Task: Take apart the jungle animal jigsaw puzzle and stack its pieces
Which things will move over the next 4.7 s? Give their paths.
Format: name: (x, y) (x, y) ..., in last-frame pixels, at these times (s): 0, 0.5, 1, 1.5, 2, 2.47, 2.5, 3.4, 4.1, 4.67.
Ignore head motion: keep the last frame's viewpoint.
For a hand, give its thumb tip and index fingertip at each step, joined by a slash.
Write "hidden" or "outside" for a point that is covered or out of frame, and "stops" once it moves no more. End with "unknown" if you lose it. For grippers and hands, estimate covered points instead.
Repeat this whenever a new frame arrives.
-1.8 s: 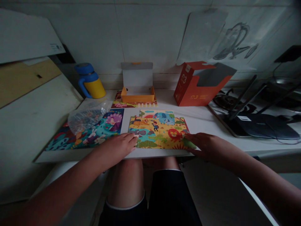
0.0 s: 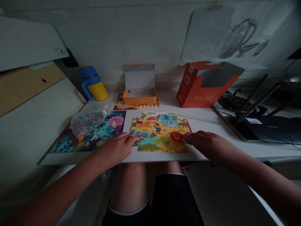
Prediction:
small stack of puzzle pieces: (135, 137) (138, 136) (133, 129) (137, 122) (137, 120) (137, 120) (137, 120) (135, 119) (134, 123) (129, 124)
thick stack of puzzle pieces: hidden hidden hidden (181, 121) (183, 122) (184, 120) (183, 120) (185, 118) (184, 124) (186, 127)
left hand: (130, 145)/(138, 140) (136, 139)/(138, 138) (135, 128)/(134, 128) (138, 125)/(143, 121) (137, 127)/(139, 118) (137, 127)/(138, 118) (138, 127)/(139, 118) (137, 125)/(140, 115) (137, 128)/(136, 123) (134, 131)/(131, 124)
right hand: (199, 144)/(184, 138) (198, 143)/(184, 138) (196, 141)/(183, 137) (185, 124)/(179, 120) (182, 128)/(178, 119) (181, 128)/(180, 120) (181, 128)/(181, 121) (182, 123)/(182, 122) (182, 128)/(184, 125) unknown

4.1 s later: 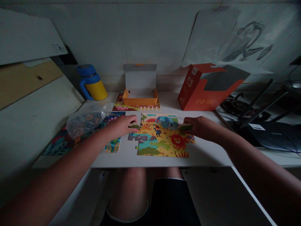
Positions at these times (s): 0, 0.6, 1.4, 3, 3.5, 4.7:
small stack of puzzle pieces: (134, 126) (128, 127) (132, 133) (133, 133) (133, 132) (175, 141)
thick stack of puzzle pieces: (186, 127) (187, 131) (188, 135) hidden (190, 134) (189, 133)
left hand: (137, 130)/(135, 125) (134, 134)/(130, 126) (131, 142)/(133, 129) (131, 143)/(135, 130) (134, 142)/(136, 128) (173, 153)/(176, 143)

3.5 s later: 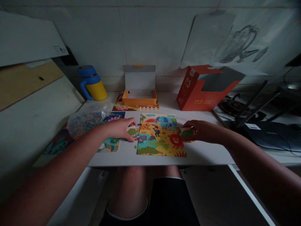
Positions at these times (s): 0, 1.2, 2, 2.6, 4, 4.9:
small stack of puzzle pieces: (133, 131) (173, 140) (175, 140) (175, 140) (149, 112) (152, 115)
thick stack of puzzle pieces: (188, 133) (187, 133) (186, 130) (189, 133) (162, 118) (159, 117)
left hand: (133, 141)/(135, 127) (171, 152)/(175, 142) (174, 152)/(177, 140) (174, 152)/(173, 144) (150, 115)/(150, 110) (149, 117)/(156, 107)
right hand: (185, 140)/(183, 131) (185, 140)/(184, 131) (184, 137)/(186, 132) (187, 142)/(184, 132) (160, 124)/(159, 121) (156, 122)/(158, 117)

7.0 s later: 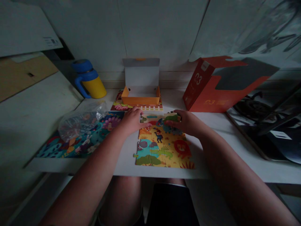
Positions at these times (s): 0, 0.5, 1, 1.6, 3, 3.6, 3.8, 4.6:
thick stack of puzzle pieces: (171, 119) (166, 124) (165, 124) (163, 125) (154, 118) stops
left hand: (149, 124)/(144, 116) (146, 124)/(142, 116) (149, 122)/(145, 114) (149, 114)/(148, 112) (157, 120)/(155, 114) (157, 121)/(155, 115) (157, 121)/(155, 116) (158, 124)/(155, 115)
right hand: (166, 122)/(171, 121) (161, 131)/(163, 127) (160, 131)/(161, 125) (158, 132)/(160, 124) (174, 125)/(177, 117) (173, 120)/(175, 115) (172, 120)/(175, 115) (161, 121)/(164, 117)

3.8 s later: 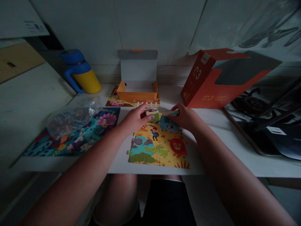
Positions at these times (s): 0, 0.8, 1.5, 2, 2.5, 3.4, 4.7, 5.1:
thick stack of puzzle pieces: (152, 114) (152, 113) (166, 104) (167, 108) (167, 109) (159, 112) (170, 118) (168, 118)
left hand: (154, 117)/(152, 112) (155, 120)/(151, 111) (152, 113)/(150, 110) (154, 122)/(150, 112) (154, 121)/(151, 110) (151, 115)/(151, 111) (155, 118)/(157, 115) (152, 112)/(158, 113)
right hand: (169, 116)/(172, 111) (158, 118)/(161, 113) (162, 110)/(167, 107) (164, 112)/(169, 110) (164, 111)/(169, 109) (159, 113)/(160, 110) (168, 123)/(169, 119) (166, 123)/(167, 118)

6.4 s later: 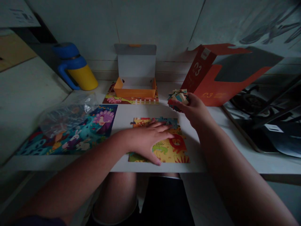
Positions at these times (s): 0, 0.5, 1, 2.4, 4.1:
jungle animal jigsaw puzzle: (159, 140) (156, 124) (154, 127) stops
thick stack of puzzle pieces: (178, 99) (173, 99) (157, 110) (155, 108) (175, 101)
left hand: (159, 165)/(175, 139) (150, 117)/(148, 108) (143, 118)/(138, 108) (147, 115)/(149, 105) (157, 119)/(156, 112)
right hand: (172, 100)/(175, 97) (167, 103)/(172, 98) (152, 113)/(157, 108) (153, 113)/(158, 109) (170, 103)/(174, 98)

